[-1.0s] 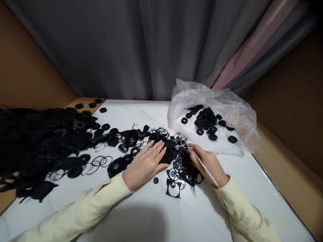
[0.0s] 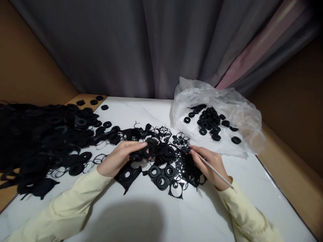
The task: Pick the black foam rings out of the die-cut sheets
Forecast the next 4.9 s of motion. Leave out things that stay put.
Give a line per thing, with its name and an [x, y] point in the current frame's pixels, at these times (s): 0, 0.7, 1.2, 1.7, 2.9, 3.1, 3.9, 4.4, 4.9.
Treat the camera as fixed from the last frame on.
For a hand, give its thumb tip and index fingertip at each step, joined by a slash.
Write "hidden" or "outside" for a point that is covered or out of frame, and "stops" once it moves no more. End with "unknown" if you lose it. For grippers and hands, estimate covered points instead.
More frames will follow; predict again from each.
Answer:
white craft knife: [212, 169] [213, 169] [214, 168] [213, 167] [214, 102] [229, 87] [191, 116] [197, 128] [220, 160]
black die-cut foam ring sheet: [149, 158] [152, 156] [147, 156] [140, 146] [140, 115] [138, 112] [155, 143] [158, 151] [160, 152]
left hand: [146, 144]/[148, 151] [144, 158]/[149, 143] [147, 137]/[152, 144] [137, 123]/[142, 129] [134, 79]/[130, 88] [126, 62]/[123, 83] [151, 117]/[148, 122] [152, 137]/[147, 139] [144, 145]/[149, 139]
right hand: [194, 153]/[189, 149] [195, 153]/[190, 149] [196, 153]/[191, 148] [192, 153]/[189, 148] [174, 103]/[167, 105] [180, 93]/[174, 96] [171, 120]/[167, 123] [174, 134]/[171, 134] [200, 151]/[195, 147]

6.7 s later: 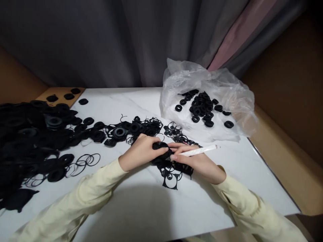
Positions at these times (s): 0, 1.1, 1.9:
white craft knife: [197, 151] [203, 144] [203, 146]
left hand: [168, 149]/[159, 153] [170, 148]/[167, 151] [171, 149]/[170, 150]
right hand: [173, 158]/[174, 161] [180, 146]/[185, 151] [179, 148]/[182, 153]

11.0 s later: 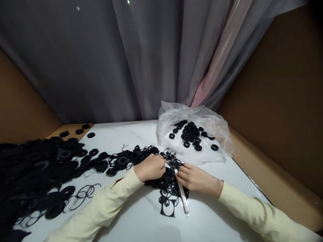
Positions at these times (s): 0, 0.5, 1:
white craft knife: [182, 192] [191, 159] [188, 162]
black die-cut foam ring sheet: [166, 177] [165, 173] [164, 168]
left hand: [165, 166]/[165, 169] [170, 176]/[171, 166] [166, 172]/[165, 155]
right hand: [181, 177]/[176, 179] [187, 159]/[183, 159] [173, 171]/[176, 168]

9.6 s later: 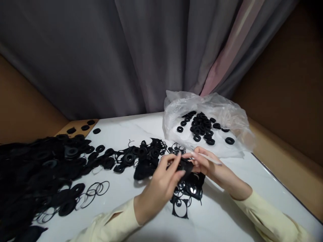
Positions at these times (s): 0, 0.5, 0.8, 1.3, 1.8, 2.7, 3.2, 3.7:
white craft knife: [208, 159] [210, 167] [212, 169] [207, 162] stops
black die-cut foam ring sheet: [164, 168] [178, 170] [180, 175] [177, 174] stops
left hand: [179, 171]/[183, 153] [185, 170]/[180, 158] [191, 177]/[188, 172] [186, 163]/[184, 164] [184, 161]/[184, 162] [181, 159]/[182, 161] [181, 160]/[183, 162] [182, 161]/[183, 162]
right hand: [192, 154]/[195, 158] [190, 160]/[201, 161] [197, 149]/[197, 156] [191, 161]/[191, 160] [192, 162]/[195, 163] [190, 161]/[191, 162] [191, 161]/[193, 164] [190, 161]/[193, 165]

